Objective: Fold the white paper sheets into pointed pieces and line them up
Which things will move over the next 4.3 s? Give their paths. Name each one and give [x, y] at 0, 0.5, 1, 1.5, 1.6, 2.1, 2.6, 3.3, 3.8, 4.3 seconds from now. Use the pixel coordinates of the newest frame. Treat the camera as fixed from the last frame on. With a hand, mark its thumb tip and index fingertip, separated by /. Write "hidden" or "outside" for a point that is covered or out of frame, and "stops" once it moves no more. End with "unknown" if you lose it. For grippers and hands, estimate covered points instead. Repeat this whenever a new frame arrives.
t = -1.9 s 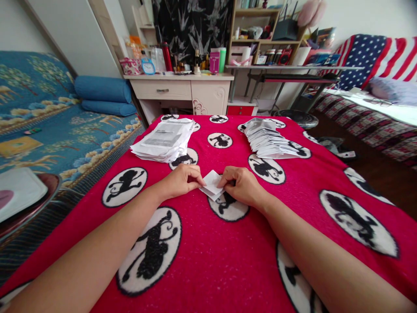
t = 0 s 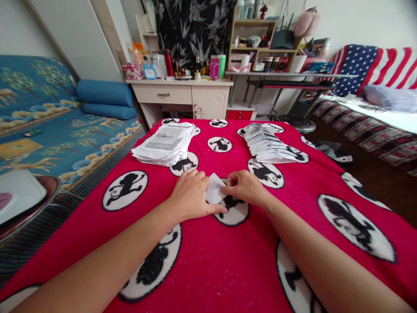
small folded white paper piece: [215, 188] [216, 170] [218, 183] [221, 191] [220, 191] [220, 200] [219, 195] [215, 170] [223, 194] [223, 192]
left hand: [224, 211]/[207, 192] [211, 176]/[210, 182] [220, 190]/[216, 177] [216, 190]/[215, 184] [216, 192]/[215, 185] [208, 196]/[215, 198] [219, 200]/[215, 187] [216, 176]/[210, 189] [220, 189]/[211, 200] [221, 186]/[211, 198]
right hand: [224, 189]/[230, 191] [225, 166]/[225, 168] [220, 179]/[221, 181] [219, 182]/[222, 184] [220, 186]/[222, 183] [227, 192]/[230, 198] [223, 199]/[228, 195] [214, 176]/[220, 182] [220, 172]/[228, 188] [223, 170]/[231, 186]

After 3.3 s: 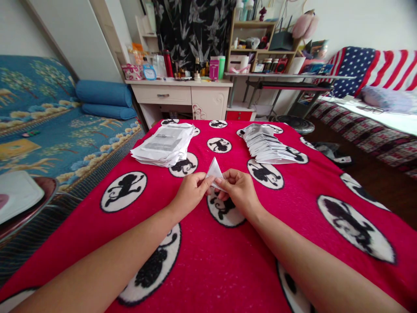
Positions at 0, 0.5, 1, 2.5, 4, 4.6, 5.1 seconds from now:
small folded white paper piece: [215, 171] [223, 195] [223, 193] [215, 173] [212, 180] [217, 178] [216, 179]
left hand: [215, 177]/[210, 190] [220, 190]/[211, 201] [221, 187]/[210, 199] [205, 169]/[201, 184] [212, 179]/[212, 177] [214, 176]/[214, 172] [217, 178]/[220, 174]
right hand: [214, 177]/[220, 183] [220, 173]/[227, 189] [223, 171]/[230, 187] [220, 176]/[223, 189] [215, 179]/[219, 190] [217, 176]/[217, 178] [219, 174]/[222, 174]

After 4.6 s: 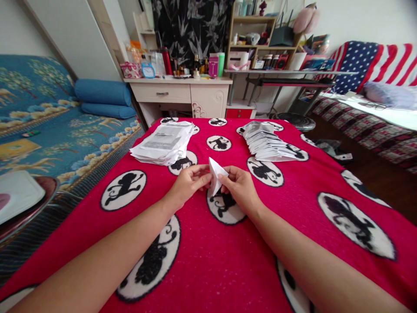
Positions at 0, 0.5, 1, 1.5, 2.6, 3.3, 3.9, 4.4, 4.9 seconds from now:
left hand: [213, 174]/[213, 170] [216, 176]/[219, 172] [212, 177]/[220, 171] [210, 175]/[218, 173] [207, 178]/[211, 167] [214, 178]/[211, 180] [211, 174]/[204, 164] [213, 176]/[210, 179] [209, 172]/[209, 171]
right hand: [216, 174]/[216, 176] [218, 172]/[221, 172] [218, 173]/[222, 173] [217, 174]/[220, 174] [219, 181]/[216, 179] [218, 169]/[218, 179] [213, 176]/[218, 183] [210, 181]/[218, 190] [210, 179]/[217, 180]

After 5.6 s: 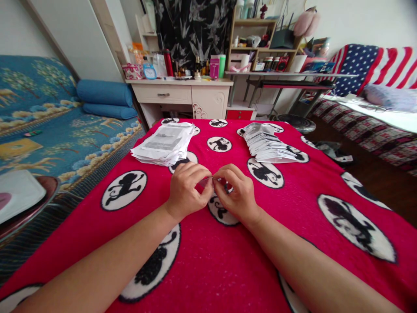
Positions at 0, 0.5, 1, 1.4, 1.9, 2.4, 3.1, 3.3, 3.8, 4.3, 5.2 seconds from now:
small folded white paper piece: [212, 180] [212, 181] [215, 182] [216, 180] [215, 181] [211, 185] [214, 184] [215, 185] [220, 185] [211, 185] [213, 185]
left hand: [210, 180]/[212, 178] [209, 180]/[211, 179] [196, 178]/[204, 180] [204, 182]/[209, 183] [208, 181]/[203, 180] [213, 184]/[213, 186] [200, 180]/[208, 186] [205, 187]/[207, 190] [209, 184]/[203, 188] [209, 185]/[209, 180] [205, 179]/[208, 179]
right hand: [217, 181]/[213, 181] [217, 183]/[214, 184] [232, 178]/[229, 178] [229, 178]/[226, 179] [217, 184]/[222, 178] [216, 184]/[217, 190] [227, 182]/[222, 187] [222, 187]/[221, 188] [234, 179]/[234, 180] [220, 181]/[220, 182] [215, 192]/[213, 179]

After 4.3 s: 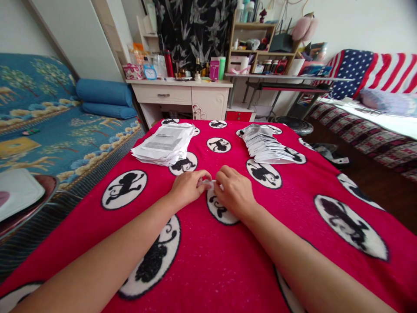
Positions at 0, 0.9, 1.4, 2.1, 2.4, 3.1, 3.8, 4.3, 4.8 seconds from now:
small folded white paper piece: [210, 185] [213, 185] [208, 182] [265, 170] [273, 165] [271, 156] [275, 156] stops
white printed paper sheet: [166, 140] [166, 140] [166, 140] [166, 140] [166, 140] [166, 140] [167, 139] [191, 153] [212, 203]
left hand: [208, 185]/[209, 180] [205, 179]/[207, 179] [201, 177]/[202, 179] [208, 174]/[207, 182] [207, 174]/[207, 182] [208, 175]/[208, 181] [177, 153]/[175, 149] [207, 180]/[206, 185] [233, 234]/[239, 226]
right hand: [220, 181]/[220, 182] [215, 191]/[213, 179] [209, 193]/[210, 178] [274, 177]/[270, 178] [281, 174]/[276, 171] [277, 162]/[273, 161] [228, 179]/[224, 182] [236, 172]/[230, 176] [234, 179]/[232, 177]

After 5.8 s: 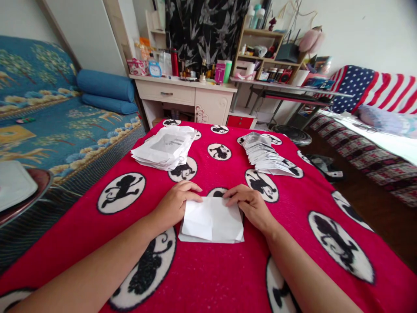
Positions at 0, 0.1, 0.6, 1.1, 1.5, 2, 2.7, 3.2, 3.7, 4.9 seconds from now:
white printed paper sheet: [212, 219] [211, 219] [213, 216] [210, 194] [213, 190] [213, 188] [218, 185] [223, 195] [212, 204] [220, 203]
left hand: [190, 199]/[204, 203] [188, 199]/[202, 206] [200, 203]/[207, 193] [194, 185]/[191, 173] [196, 189]/[193, 176] [198, 190]/[196, 177] [195, 184]/[190, 172] [204, 195]/[205, 184] [198, 194]/[200, 181] [206, 205]/[215, 205]
right hand: [238, 201]/[226, 207] [233, 202]/[223, 203] [223, 200]/[222, 194] [226, 195]/[227, 192] [229, 195]/[229, 193] [230, 192]/[230, 192] [239, 186]/[240, 186] [208, 219]/[208, 212] [214, 210]/[207, 204] [231, 192]/[234, 177]

